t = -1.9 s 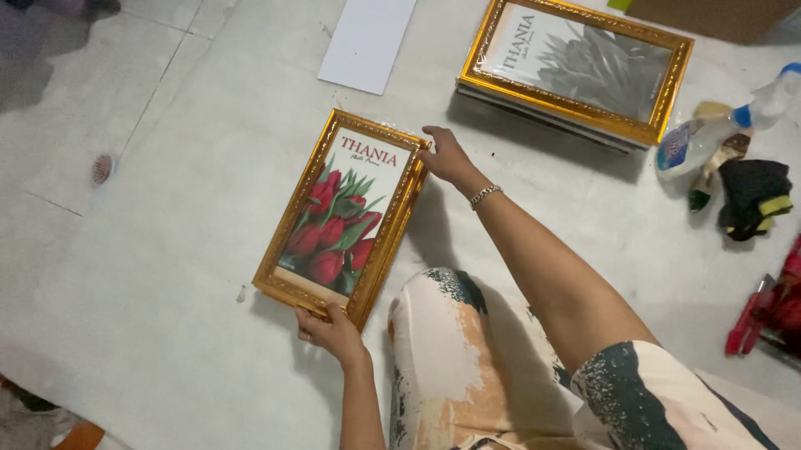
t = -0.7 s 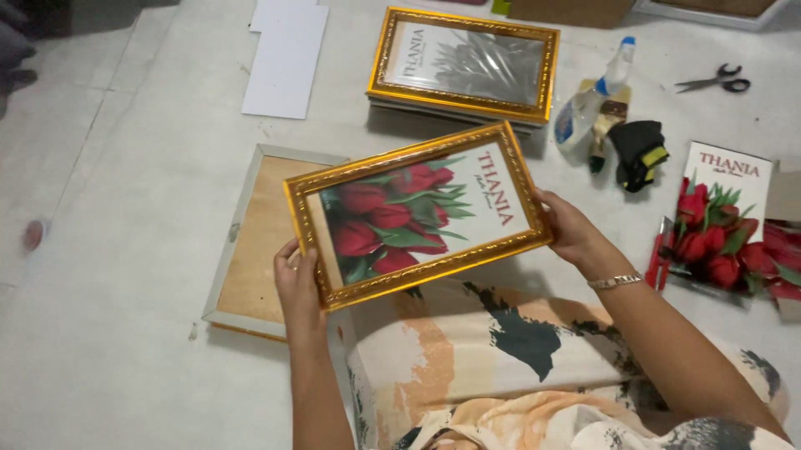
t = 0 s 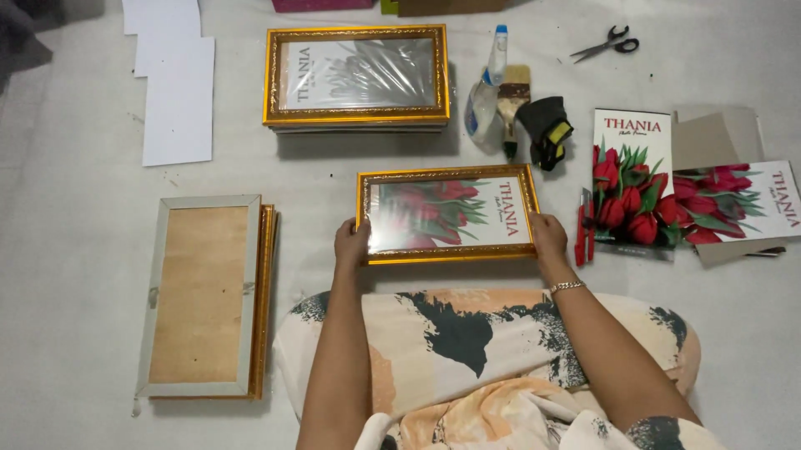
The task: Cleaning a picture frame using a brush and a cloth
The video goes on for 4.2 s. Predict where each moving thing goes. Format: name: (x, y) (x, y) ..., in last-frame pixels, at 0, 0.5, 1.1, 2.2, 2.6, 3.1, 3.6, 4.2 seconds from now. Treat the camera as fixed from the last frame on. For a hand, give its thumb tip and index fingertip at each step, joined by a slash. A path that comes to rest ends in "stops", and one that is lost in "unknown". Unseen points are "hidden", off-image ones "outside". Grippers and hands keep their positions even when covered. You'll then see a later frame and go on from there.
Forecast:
wide wooden paintbrush: (513, 106) (513, 106) (513, 106) (513, 106) (513, 106) (513, 106) (513, 106) (526, 88)
black and yellow cloth: (546, 130) (546, 130) (546, 130) (546, 130) (546, 130) (544, 109) (568, 108) (570, 114)
red utility knife: (584, 229) (584, 229) (584, 229) (561, 196) (560, 200) (559, 207) stops
left hand: (368, 222)/(359, 221) (381, 227)/(366, 215) (389, 235)/(359, 209) (405, 261)/(373, 205) (406, 261)/(373, 202) (406, 262)/(375, 203) (407, 261)/(374, 201) (408, 261)/(360, 211)
right hand: (528, 213)/(530, 217) (526, 216)/(542, 216) (523, 223)/(539, 216) (546, 221)/(551, 207) (534, 170)/(538, 146) (532, 147)/(541, 127) (536, 143)/(542, 129) (528, 94)/(538, 89)

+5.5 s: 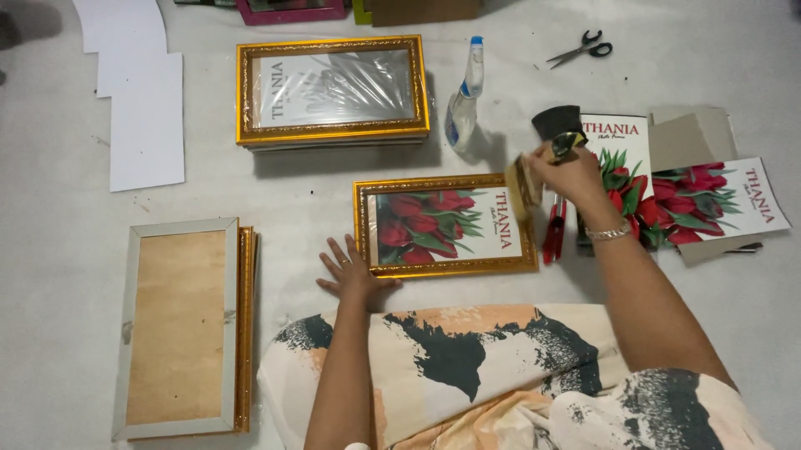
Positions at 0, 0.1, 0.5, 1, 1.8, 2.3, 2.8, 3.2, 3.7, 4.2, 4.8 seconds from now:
wide wooden paintbrush: (541, 169) (546, 210) (499, 186) (420, 248) (390, 213) (429, 187) (468, 187) (437, 210) (396, 243) (562, 222) (490, 206)
left hand: (401, 283)/(347, 236) (400, 283)/(347, 236) (397, 283)/(347, 237) (393, 283)/(350, 237) (388, 287)/(349, 237) (389, 288)/(348, 238) (391, 286)/(349, 238) (390, 286)/(349, 237) (377, 288)/(348, 233) (390, 285)/(349, 237) (390, 286)/(349, 236)
right hand: (525, 164)/(533, 163) (519, 204)/(535, 201) (498, 195)/(494, 183) (424, 262)/(421, 256) (381, 213)/(383, 203) (418, 183)/(423, 178) (463, 183)/(463, 172) (438, 206)/(439, 198) (396, 241)/(392, 231) (554, 225)/(554, 215) (495, 205)/(494, 189)

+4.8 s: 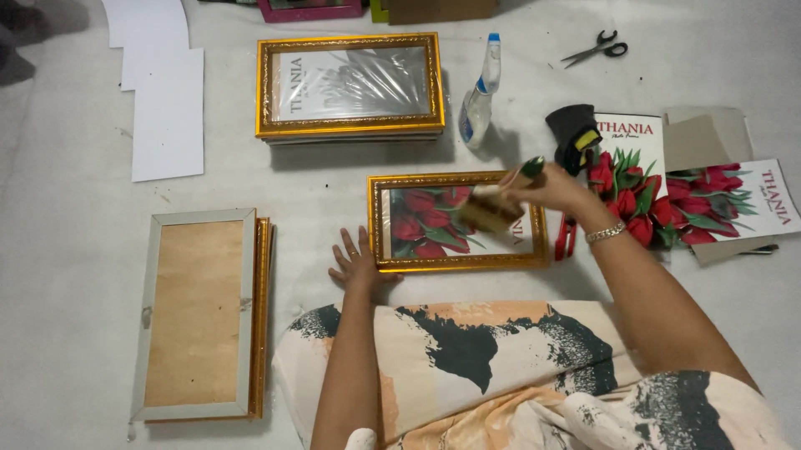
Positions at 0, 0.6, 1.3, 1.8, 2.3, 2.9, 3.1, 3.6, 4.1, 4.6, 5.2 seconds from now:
wide wooden paintbrush: (502, 200) (452, 229) (412, 226) (395, 214) (435, 179) (471, 199) (373, 212) (532, 221) (403, 248) (538, 228) (550, 154)
left hand: (401, 277)/(361, 227) (399, 279)/(360, 229) (399, 281)/(361, 229) (397, 279)/(361, 227) (400, 279)/(360, 228) (400, 279)/(361, 229) (379, 272)/(350, 225) (348, 247)/(339, 236) (343, 246)/(333, 235) (354, 243)/(340, 233) (367, 236)/(333, 232)
right hand: (507, 199)/(506, 182) (453, 231)/(449, 217) (410, 226)/(406, 214) (389, 211)/(389, 201) (426, 172)/(435, 169) (473, 195)/(467, 185) (364, 213)/(368, 206) (532, 215)/(536, 208) (397, 251)/(402, 246) (535, 227)/(537, 217) (544, 163)/(546, 156)

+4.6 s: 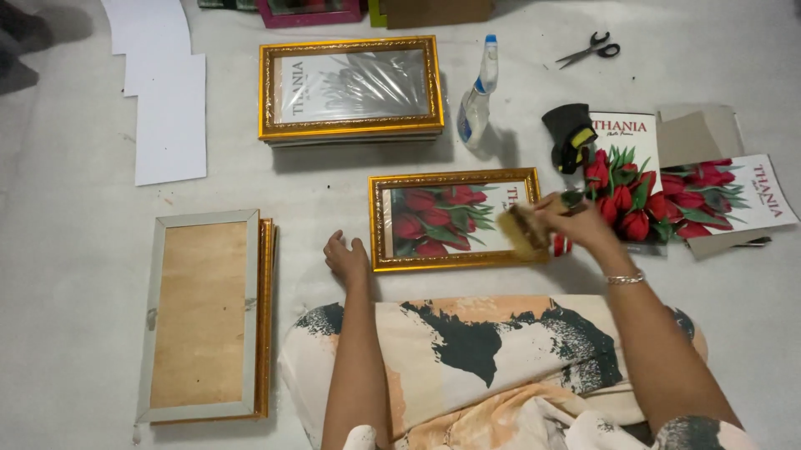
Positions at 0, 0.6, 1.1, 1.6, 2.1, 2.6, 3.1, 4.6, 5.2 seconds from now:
wide wooden paintbrush: (539, 225) (553, 148) (505, 155) (442, 170) (396, 171) (401, 150) (532, 175) (554, 233) (556, 99)
left hand: (356, 243)/(343, 233) (369, 236)/(336, 232) (366, 239)/(337, 234) (366, 239)/(337, 233) (353, 234)/(336, 230) (350, 232)/(335, 228) (355, 231)/(336, 229) (354, 228)/(341, 230) (365, 225)/(338, 224)
right hand: (537, 224)/(539, 214) (545, 160)/(547, 154) (503, 160)/(507, 155) (442, 170)/(449, 177) (398, 176)/(403, 174) (396, 162)/(407, 165) (530, 172)/(533, 165) (551, 233)/(547, 225) (536, 129)/(539, 125)

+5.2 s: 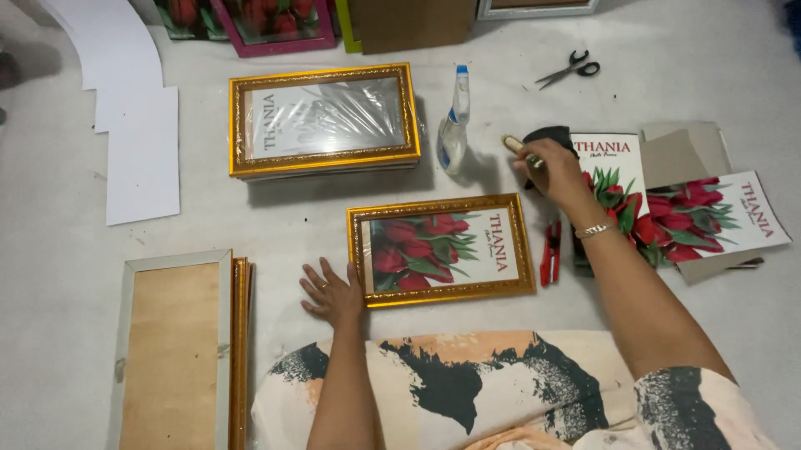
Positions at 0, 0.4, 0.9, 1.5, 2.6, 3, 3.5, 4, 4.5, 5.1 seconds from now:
wide wooden paintbrush: (524, 155) (485, 110) (479, 143) stops
black and yellow cloth: (551, 143) (551, 143) (551, 143) (551, 143) (551, 143) (551, 143) (548, 147) (504, 202) (436, 280) (435, 276)
clear spray bottle with blue nozzle: (453, 125) (453, 125) (460, 126) (511, 221) (512, 272) (460, 152) (455, 137) stops
right hand: (515, 164)/(518, 158) (495, 144)/(484, 134) (470, 129)/(485, 86) (531, 176)/(528, 168) (475, 239)/(488, 212) (447, 130)/(471, 98) (523, 161)/(539, 129) (517, 220)/(504, 195) (453, 311)/(429, 286) (451, 301)/(431, 284)

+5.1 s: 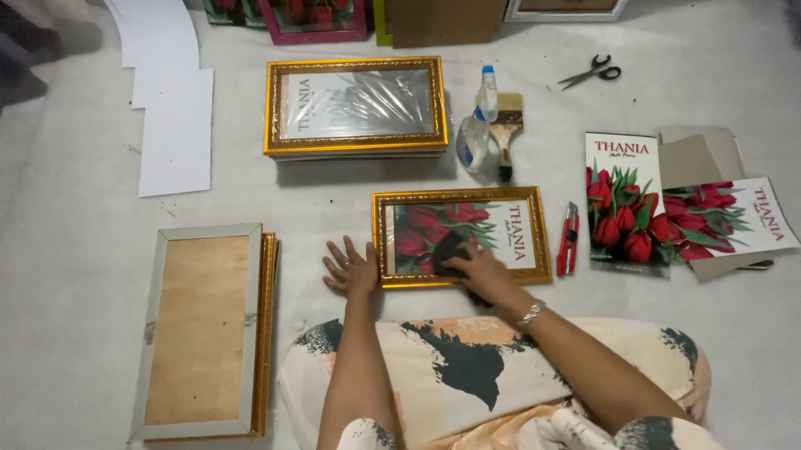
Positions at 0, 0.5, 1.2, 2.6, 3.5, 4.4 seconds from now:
black and yellow cloth: (453, 255) (430, 258) (490, 230) (408, 222) (445, 240) (489, 260)
right hand: (465, 282)/(447, 265) (423, 279)/(416, 257) (479, 242)/(483, 218) (419, 242)/(400, 220) (451, 256)/(438, 237) (500, 273)/(486, 261)

